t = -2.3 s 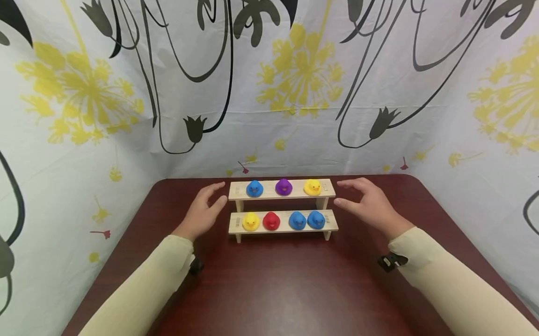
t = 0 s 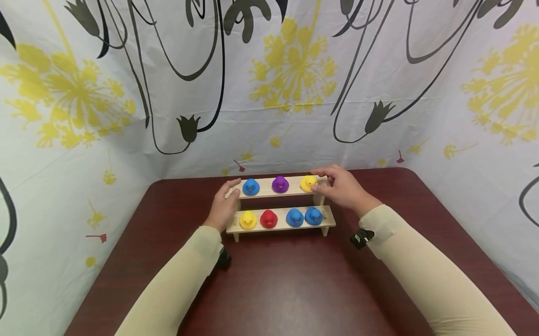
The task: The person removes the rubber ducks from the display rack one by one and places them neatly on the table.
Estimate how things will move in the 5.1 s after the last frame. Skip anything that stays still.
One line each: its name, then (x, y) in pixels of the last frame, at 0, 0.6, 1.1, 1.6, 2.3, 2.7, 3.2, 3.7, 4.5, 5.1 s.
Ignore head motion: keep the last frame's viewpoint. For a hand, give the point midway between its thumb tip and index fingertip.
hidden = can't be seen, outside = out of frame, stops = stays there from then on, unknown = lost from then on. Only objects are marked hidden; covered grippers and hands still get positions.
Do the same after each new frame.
yellow rubber duck: (309, 184) (309, 184) (309, 184) (312, 185) (317, 194) (318, 200) (319, 209) (320, 221) (322, 235) (322, 243)
right hand: (316, 180) (315, 183) (314, 184) (318, 186) (324, 195) (325, 202) (327, 211) (327, 224) (328, 238) (326, 245)

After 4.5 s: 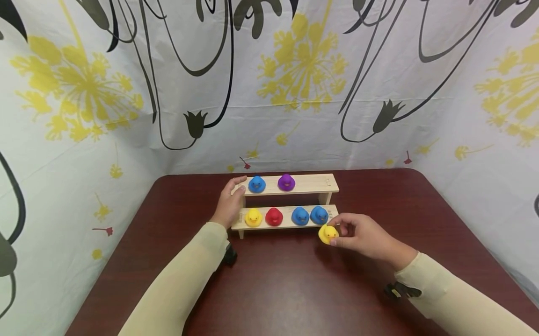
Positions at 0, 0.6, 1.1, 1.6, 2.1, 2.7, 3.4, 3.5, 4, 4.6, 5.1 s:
yellow rubber duck: (328, 234) (328, 243) stops
right hand: (334, 237) (332, 244) (331, 248) (333, 250) (333, 245) (324, 222) (305, 195) (302, 192) (296, 181) (291, 180) (290, 181)

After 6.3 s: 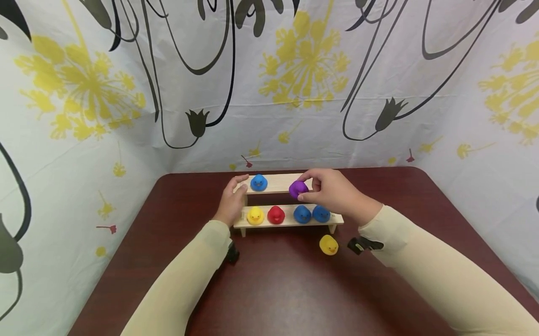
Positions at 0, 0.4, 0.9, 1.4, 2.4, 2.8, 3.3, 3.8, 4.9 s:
purple rubber duck: (298, 190) (306, 201) (307, 211) (307, 222) (309, 232) (309, 238) (308, 243) stops
right hand: (303, 192) (310, 204) (312, 214) (313, 224) (314, 235) (314, 240) (312, 245) stops

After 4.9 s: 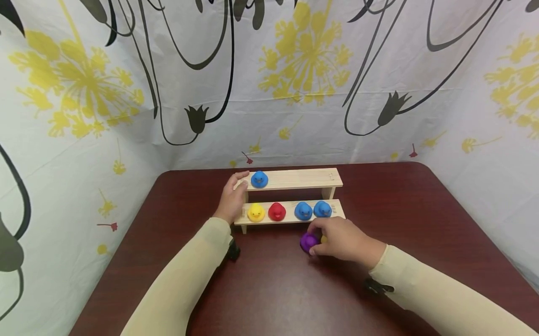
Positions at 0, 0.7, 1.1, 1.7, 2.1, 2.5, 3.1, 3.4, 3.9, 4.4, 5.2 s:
blue rubber duck: (259, 179) (259, 179) (259, 179) (259, 179) (259, 179) (259, 179) (259, 179) (259, 179) (259, 179) (259, 180) (265, 192)
left hand: (252, 176) (252, 176) (252, 176) (253, 176) (252, 176) (253, 176) (249, 172) (257, 172) (264, 177) (265, 178) (270, 191)
right hand: (315, 244) (320, 202) (332, 178) (330, 173) (326, 174) stops

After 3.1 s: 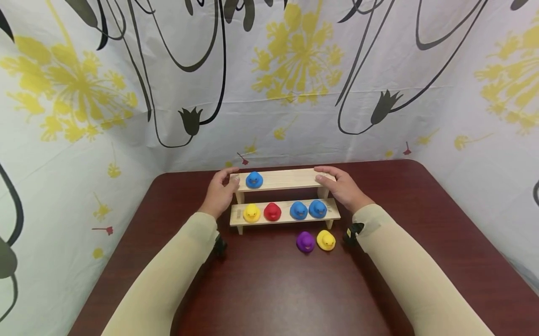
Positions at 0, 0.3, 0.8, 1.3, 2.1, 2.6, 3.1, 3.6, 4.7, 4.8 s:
blue rubber duck: (254, 180) (254, 180) (254, 180) (254, 180) (259, 192) (269, 210) (277, 224) (282, 232) (285, 245) (285, 245)
left hand: (244, 172) (251, 172) (258, 177) (260, 178) (264, 192) (275, 209) (284, 223) (288, 232) (292, 245) (292, 245)

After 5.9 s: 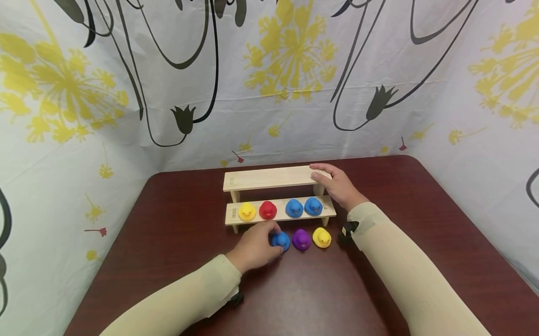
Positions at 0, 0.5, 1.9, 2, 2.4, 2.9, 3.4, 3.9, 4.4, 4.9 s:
yellow rubber duck: (247, 212) (247, 212) (247, 211) (247, 211) (247, 211) (247, 212) (247, 212) (247, 213) (248, 213) (255, 222)
left hand: (288, 242) (279, 232) (254, 210) (254, 210) (254, 210) (254, 211) (253, 212) (253, 212) (254, 211) (261, 222)

